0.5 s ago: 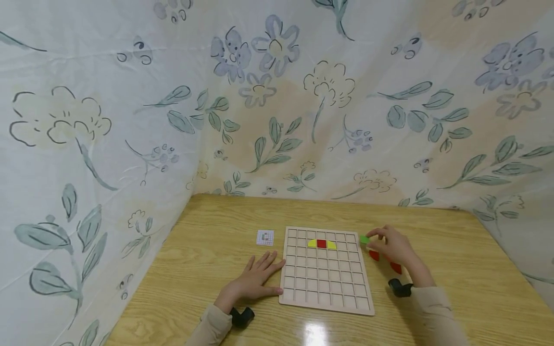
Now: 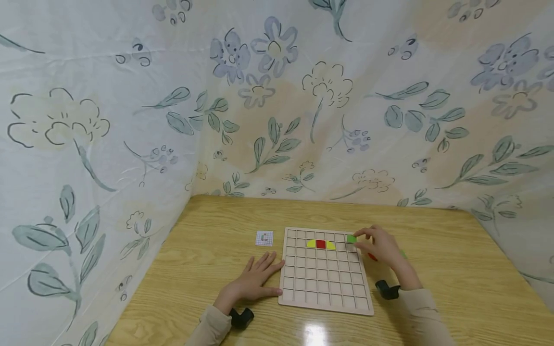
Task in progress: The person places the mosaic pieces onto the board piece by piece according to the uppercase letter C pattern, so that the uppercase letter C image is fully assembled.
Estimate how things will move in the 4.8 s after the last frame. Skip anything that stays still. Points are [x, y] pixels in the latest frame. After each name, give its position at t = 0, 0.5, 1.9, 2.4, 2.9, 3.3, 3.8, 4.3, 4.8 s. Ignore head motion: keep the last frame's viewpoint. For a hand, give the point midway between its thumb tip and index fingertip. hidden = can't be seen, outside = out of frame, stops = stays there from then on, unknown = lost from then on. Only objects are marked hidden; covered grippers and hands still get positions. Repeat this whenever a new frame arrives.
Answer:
green square tile: [351, 239] [340, 240] [312, 250] stops
right hand: [357, 241] [344, 243] [317, 251] [314, 252] [316, 253] [322, 253] [334, 254] [353, 253] [368, 254]

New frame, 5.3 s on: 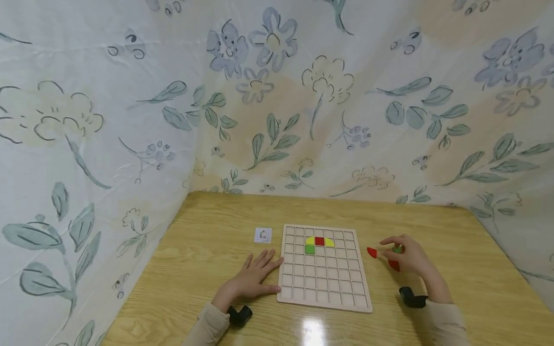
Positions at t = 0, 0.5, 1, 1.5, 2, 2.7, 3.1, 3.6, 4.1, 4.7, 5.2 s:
green square tile: [397, 250] [397, 250] [399, 250] [398, 250] [389, 246] [368, 246] [360, 247] [348, 247] [335, 247] [322, 249] [314, 254]
right hand: [384, 249] [397, 252] [404, 253] [403, 253] [393, 248] [373, 248] [365, 248] [353, 249] [339, 250] [326, 251] [317, 257]

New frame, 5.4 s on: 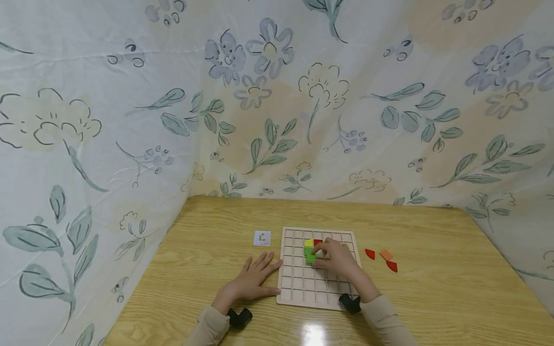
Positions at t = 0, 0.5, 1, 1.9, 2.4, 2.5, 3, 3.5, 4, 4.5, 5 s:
red quarter-circle tile: [370, 254] [370, 254] [370, 254] [370, 254] [370, 254] [370, 254] [370, 254] [369, 255] [368, 254] [365, 251] [353, 253]
right hand: [314, 261] [311, 263] [311, 266] [329, 261] [344, 258] [347, 257] [364, 256] [374, 258] [375, 258] [371, 253] [358, 256]

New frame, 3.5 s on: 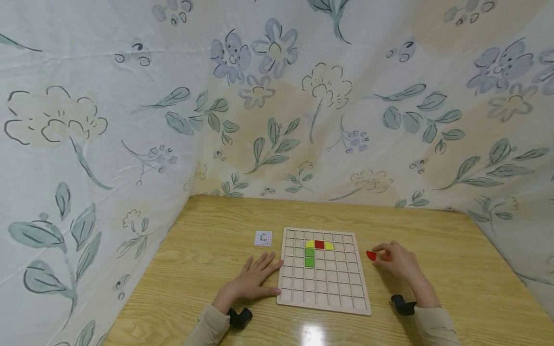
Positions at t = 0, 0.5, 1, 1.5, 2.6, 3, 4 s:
red quarter-circle tile: [371, 256] [371, 254] [367, 251] [355, 253] [328, 261] [322, 264] [310, 271]
right hand: [376, 258] [377, 258] [373, 254] [360, 256] [334, 264] [326, 268] [315, 275]

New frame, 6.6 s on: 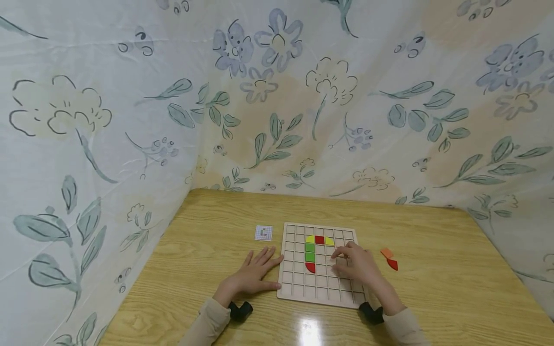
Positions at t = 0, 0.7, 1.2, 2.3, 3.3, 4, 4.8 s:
orange square tile: [387, 253] hidden hidden [389, 251] [369, 250] [344, 256] [328, 263]
right hand: [335, 265] [369, 251] [386, 251] [394, 254] [374, 251] [348, 257] [331, 265]

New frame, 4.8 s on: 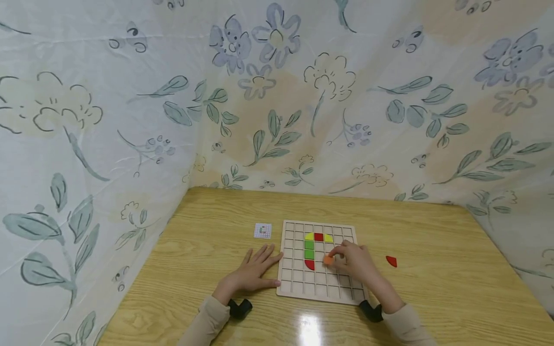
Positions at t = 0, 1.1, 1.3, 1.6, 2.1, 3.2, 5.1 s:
red quarter-circle tile: [391, 260] [391, 260] [391, 260] [391, 260] [391, 260] [391, 260] [366, 261]
right hand: [330, 262] [323, 268] [323, 268] [330, 267] [341, 267] [379, 261] [370, 263]

